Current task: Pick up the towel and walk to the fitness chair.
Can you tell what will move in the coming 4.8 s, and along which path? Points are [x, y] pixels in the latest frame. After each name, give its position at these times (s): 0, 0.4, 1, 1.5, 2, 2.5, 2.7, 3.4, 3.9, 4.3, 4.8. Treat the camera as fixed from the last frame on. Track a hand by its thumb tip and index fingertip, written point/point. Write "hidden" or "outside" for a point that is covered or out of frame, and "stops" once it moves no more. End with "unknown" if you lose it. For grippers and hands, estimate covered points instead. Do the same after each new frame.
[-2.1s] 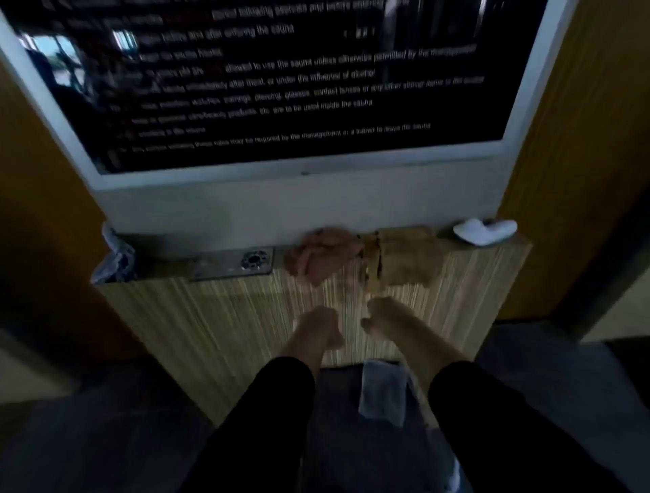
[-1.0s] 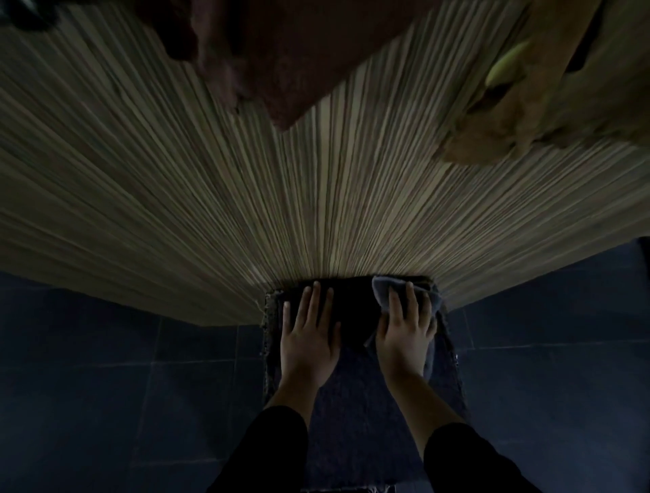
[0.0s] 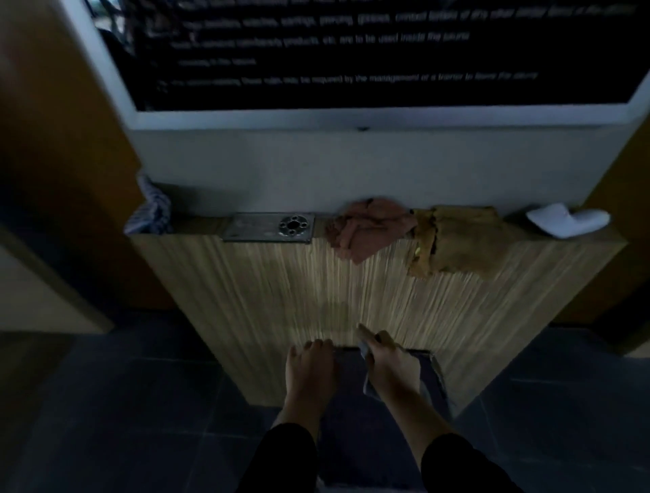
small gray towel: [372, 371] [318, 427] outside hidden hidden hidden hidden hidden hidden hidden hidden
left hand: [334, 354]/[330, 340] [260, 418]/[250, 405] unknown
right hand: [364, 364]/[358, 339] [301, 378]/[281, 350] outside unknown

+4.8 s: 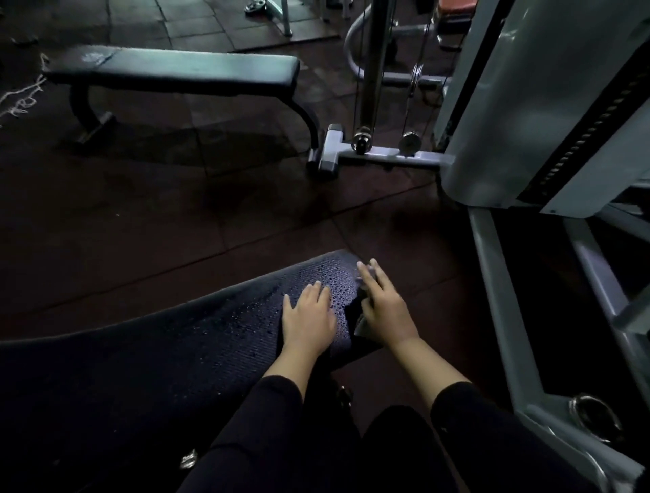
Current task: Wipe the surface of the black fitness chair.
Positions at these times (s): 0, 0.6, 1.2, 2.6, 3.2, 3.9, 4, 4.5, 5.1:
small gray towel: [365, 305] [355, 300] [354, 310] [366, 313] [365, 311] [363, 308] [365, 311] [350, 319] [356, 326]
left hand: [332, 306]/[326, 280] [331, 294]/[328, 268] [328, 294]/[326, 270] [340, 296]/[331, 275] [330, 291]/[329, 273] [329, 302]/[326, 279] [328, 307]/[325, 282] [319, 304]/[321, 280] [316, 304]/[317, 278]
right hand: [368, 306]/[362, 263] [350, 305]/[360, 291] [359, 326]/[354, 293] [397, 339]/[368, 312] [373, 349]/[365, 302] [349, 323]/[346, 291] [350, 322]/[348, 291] [332, 332]/[329, 301] [342, 338]/[334, 306]

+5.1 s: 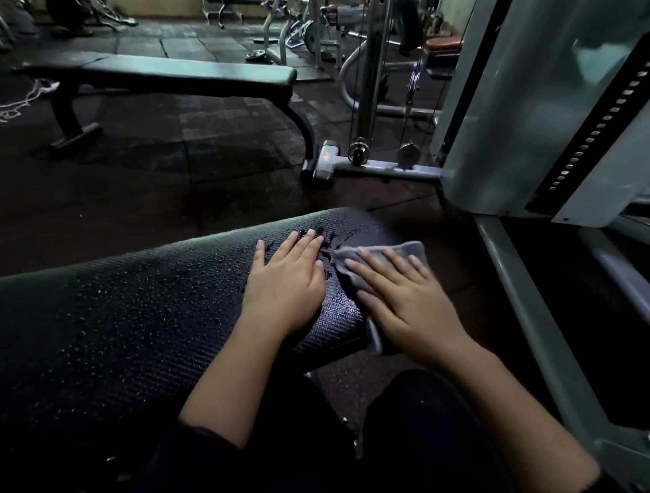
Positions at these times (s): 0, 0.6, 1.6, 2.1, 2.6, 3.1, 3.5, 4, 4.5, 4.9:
small gray towel: [380, 278] [397, 286] [353, 254] [362, 231] [321, 230] [352, 237] [340, 225] [325, 249] [284, 272] [274, 327]
left hand: [318, 256]/[319, 226] [318, 257]/[319, 227] [295, 248]/[282, 219] [296, 247]/[283, 218] [297, 248]/[282, 218] [299, 247]/[282, 217] [301, 250]/[283, 221] [247, 285]/[234, 250] [197, 308]/[202, 270] [160, 310]/[174, 276]
right hand: [359, 294]/[344, 256] [383, 297]/[367, 262] [325, 256]/[306, 230] [347, 214]/[335, 203] [301, 207]/[296, 208] [316, 243]/[293, 225] [321, 213]/[318, 204] [322, 260]/[303, 246] [275, 294]/[251, 254] [304, 365]/[261, 340]

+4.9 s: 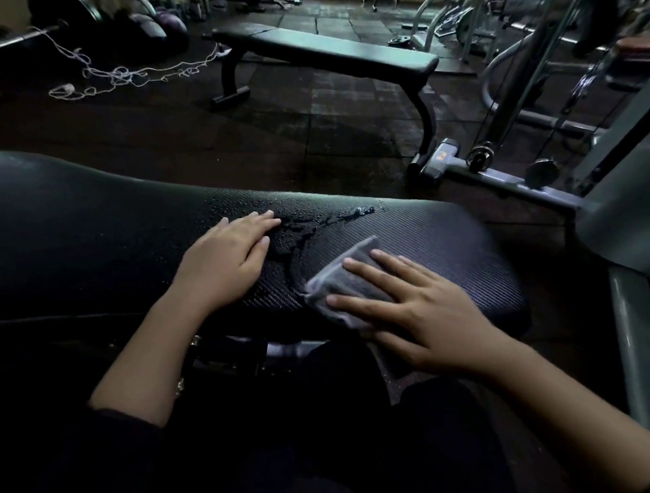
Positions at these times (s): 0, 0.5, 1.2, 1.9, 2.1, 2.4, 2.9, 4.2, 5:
small gray towel: [350, 285] [306, 270] [315, 285] [300, 242] [292, 234] [313, 211] [279, 215] [307, 206] [308, 200]
left hand: [265, 239]/[280, 217] [254, 237]/[275, 216] [259, 237]/[274, 215] [242, 230]/[234, 199] [242, 227]/[234, 197] [237, 228]/[232, 197] [235, 226]/[232, 195] [226, 225]/[218, 194] [225, 231]/[217, 206]
right hand: [366, 328]/[335, 291] [294, 311]/[272, 274] [332, 329]/[295, 296] [303, 270]/[272, 241] [286, 257]/[257, 232] [296, 193]/[281, 179] [275, 242]/[252, 215] [301, 182]/[303, 182] [326, 213]/[322, 194]

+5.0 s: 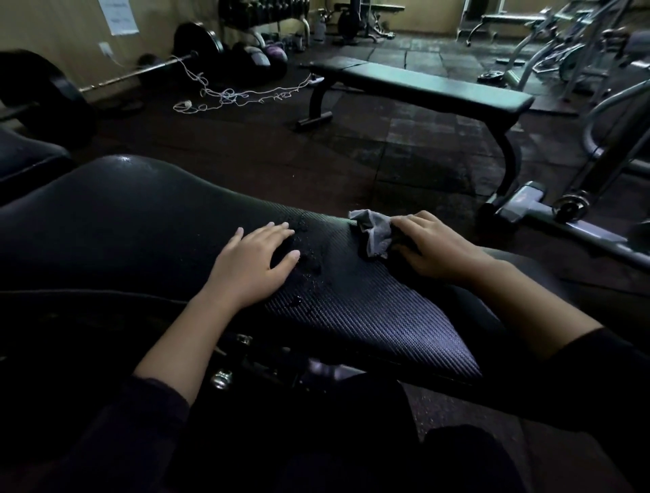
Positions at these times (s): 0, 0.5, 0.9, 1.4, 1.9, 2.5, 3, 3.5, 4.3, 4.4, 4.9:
small gray towel: [376, 232] [319, 234] [292, 249] [239, 269] [266, 244] [252, 248] [284, 279] [276, 221] [264, 247] [263, 248] [254, 248]
left hand: [297, 249]/[293, 225] [263, 249]/[264, 226] [256, 249]/[260, 228] [203, 250]/[223, 231] [204, 246]/[221, 226] [198, 246]/[216, 224] [202, 246]/[216, 224] [221, 235]/[227, 214] [218, 226]/[225, 203] [217, 225]/[225, 202] [204, 218]/[206, 198]
right hand: [391, 247]/[390, 228] [326, 201]/[326, 210] [292, 264]/[287, 213] [225, 297]/[228, 272] [258, 260]/[261, 241] [247, 265]/[248, 243] [293, 293]/[274, 265] [276, 241]/[275, 191] [246, 253]/[251, 237] [256, 254]/[250, 244] [240, 260]/[232, 230]

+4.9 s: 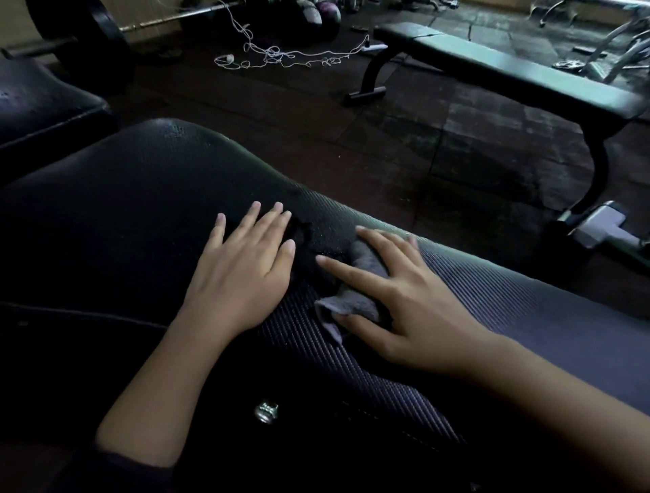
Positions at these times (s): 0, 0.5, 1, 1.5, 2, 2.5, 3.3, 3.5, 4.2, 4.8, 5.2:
small gray towel: [355, 290] [399, 235] [335, 228] [358, 282] [388, 222] [348, 240] [293, 252] [279, 281] [262, 286] [275, 265] [218, 306]
left hand: [288, 234]/[285, 199] [307, 248]/[283, 201] [295, 236]/[283, 198] [287, 239]/[279, 197] [284, 242]/[278, 205] [262, 273]/[270, 229] [224, 258]/[238, 242] [206, 257]/[220, 226] [179, 254]/[190, 219] [149, 238]/[169, 209] [134, 228]/[155, 205]
right hand: [338, 308]/[323, 257] [390, 247]/[380, 221] [318, 224]/[303, 208] [344, 268]/[333, 223] [381, 213]/[377, 193] [328, 257]/[370, 196] [299, 253]/[313, 213] [294, 274]/[320, 233] [205, 269]/[251, 225] [208, 258]/[249, 207] [173, 343]/[158, 295]

